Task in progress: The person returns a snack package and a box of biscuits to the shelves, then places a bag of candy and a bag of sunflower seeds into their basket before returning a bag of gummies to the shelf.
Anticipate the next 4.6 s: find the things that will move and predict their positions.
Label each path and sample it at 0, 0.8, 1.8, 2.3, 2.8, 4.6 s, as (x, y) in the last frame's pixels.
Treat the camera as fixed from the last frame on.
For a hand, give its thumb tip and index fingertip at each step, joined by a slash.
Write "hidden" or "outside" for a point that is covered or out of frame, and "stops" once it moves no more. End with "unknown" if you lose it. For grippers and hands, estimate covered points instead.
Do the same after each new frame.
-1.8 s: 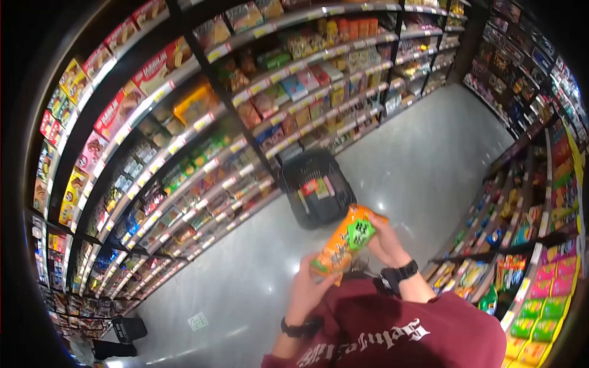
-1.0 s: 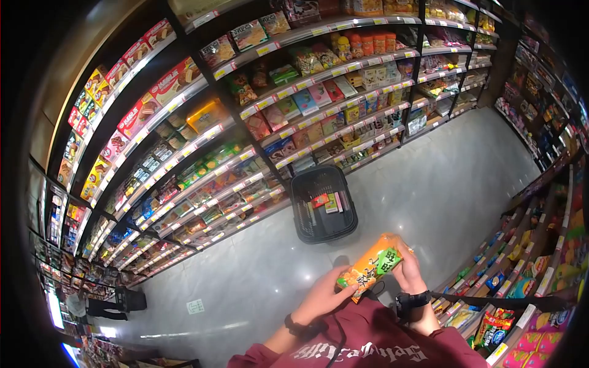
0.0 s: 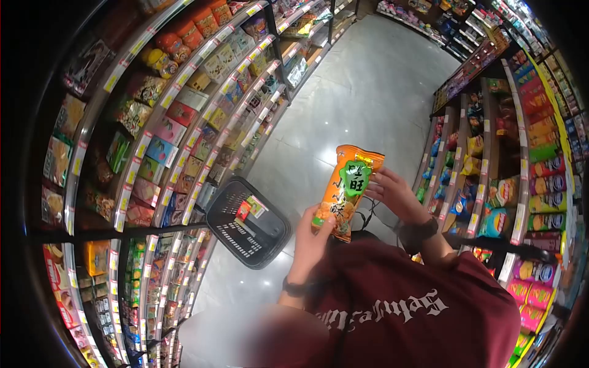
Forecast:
orange and green snack package: (347, 191) (308, 108) (96, 166) (96, 177) (88, 175) hidden
left hand: (331, 218)/(324, 207) (319, 146)/(304, 145) (126, 172)/(109, 184) (107, 170)/(104, 183) (130, 185)/(131, 189) (385, 261)/(383, 261)
right hand: (378, 173)/(367, 169) (328, 123)/(313, 118) (113, 163)/(114, 161) (96, 174)/(98, 174) (117, 147)/(115, 153) (356, 118)/(357, 118)

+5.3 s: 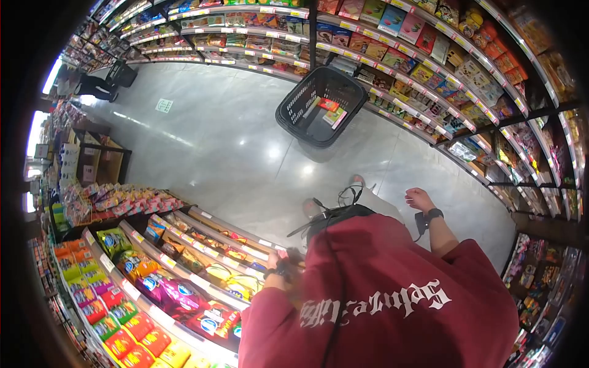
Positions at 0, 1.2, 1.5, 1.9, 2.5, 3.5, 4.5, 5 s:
pink macaron biscuit box: (340, 120) (340, 120) (340, 114) (339, 118) (323, 107) (277, 98) (218, 120) (222, 151)
left hand: (275, 249)/(279, 247) (263, 136)/(264, 137) (290, 109)/(291, 111) (321, 109)/(323, 112) (307, 105)/(308, 111) (257, 93)/(262, 89) (192, 131)/(204, 119) (188, 147)/(200, 144)
right hand: (408, 192)/(407, 193) (336, 98)/(335, 102) (332, 113)/(334, 116) (330, 113)/(331, 118) (326, 98)/(324, 102) (291, 96)/(291, 91) (206, 117)/(218, 110) (208, 156)/(224, 147)

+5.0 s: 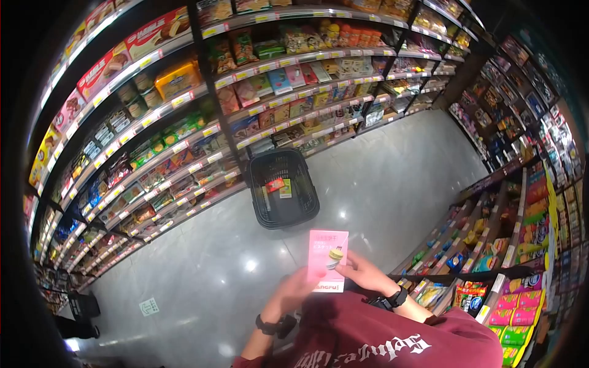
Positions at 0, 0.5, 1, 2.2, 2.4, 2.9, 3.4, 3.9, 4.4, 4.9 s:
pink macaron biscuit box: (328, 261) (383, 231) (432, 193) (380, 105) (380, 96) (370, 92) (322, 76) (301, 82) stops
left hand: (319, 281)/(317, 272) (376, 250)/(369, 246) (428, 210)/(422, 206) (377, 108)/(381, 113) (380, 102)/(377, 105) (374, 97)/(366, 98) (328, 84)/(317, 81) (303, 82)/(296, 78) stops
right hand: (337, 268)/(333, 254) (391, 239)/(384, 224) (437, 200)/(430, 190) (399, 115)/(389, 102) (396, 100)/(387, 93) (381, 95)/(374, 93) (332, 75)/(327, 73) (310, 83)/(309, 84) (308, 79)/(308, 80) (307, 78)/(307, 81)

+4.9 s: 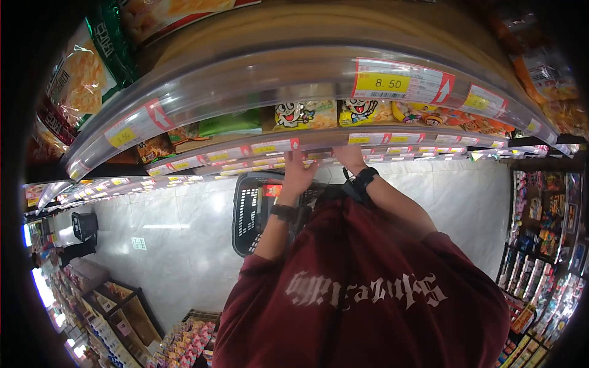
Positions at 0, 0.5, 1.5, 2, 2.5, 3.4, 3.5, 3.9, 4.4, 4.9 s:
pink macaron biscuit box: (317, 151) (316, 152) (310, 135) stops
left hand: (313, 162)/(302, 142) (313, 161)/(301, 143) (306, 280)/(303, 280) (320, 310)/(318, 305) (301, 334)/(302, 331) (258, 343)/(261, 340) (255, 341)/(258, 339) (232, 320)/(235, 319) (206, 297)/(209, 296) (190, 269)/(192, 267)
right hand: (331, 138)/(332, 138) (329, 142)/(329, 137) (420, 224)/(417, 225) (409, 239)/(407, 241) (389, 263)/(389, 264) (300, 272)/(301, 275) (285, 275)/(286, 277) (327, 281)/(328, 283) (304, 308)/(302, 308) (293, 281)/(293, 279)

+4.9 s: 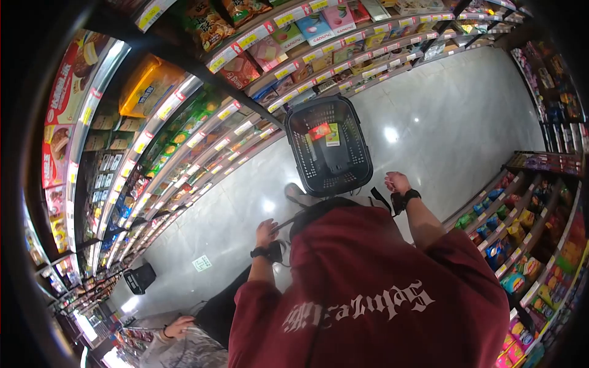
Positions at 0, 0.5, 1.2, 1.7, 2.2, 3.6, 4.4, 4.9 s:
left hand: (269, 219)/(270, 218) (236, 197)/(240, 196) (222, 274)/(225, 273) (183, 290)/(186, 290) (195, 307)/(198, 307) (170, 328)/(172, 328) (151, 331)/(151, 330) (147, 328)/(148, 327)
right hand: (386, 173)/(385, 173) (372, 214)/(370, 211) (292, 196)/(293, 199) (190, 210)/(193, 212) (155, 234)/(156, 234) (130, 287)/(130, 286) (134, 295)/(135, 296) (119, 301)/(119, 301)

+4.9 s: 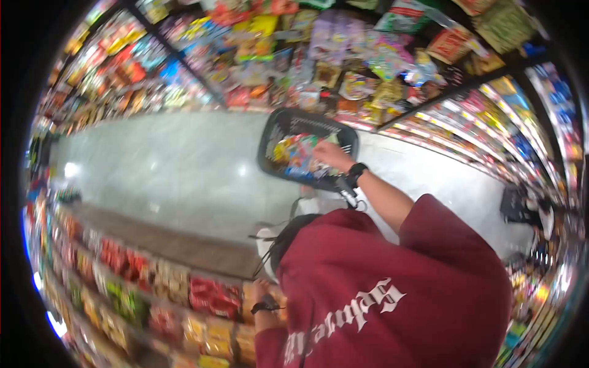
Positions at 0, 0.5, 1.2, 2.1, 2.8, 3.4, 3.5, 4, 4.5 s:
blue Alpenliebe candy bag: (299, 167) (299, 167) (299, 167) (298, 169) (261, 169) (291, 211) (287, 220) (251, 212) (206, 183)
left hand: (257, 277)/(261, 273) (195, 215)/(203, 214) (183, 222)/(186, 221) (206, 149)/(206, 150) (248, 140)/(277, 137) (248, 207)/(267, 196) (245, 223)/(263, 210) (206, 233)/(216, 216) (149, 190)/(164, 176)
right hand: (315, 154)/(317, 155) (337, 259)/(336, 260) (305, 202)/(305, 205) (314, 175)/(313, 178) (262, 168)/(261, 165) (255, 237)/(274, 224) (255, 250)/(270, 236) (226, 255)/(237, 238) (168, 225)/(183, 208)

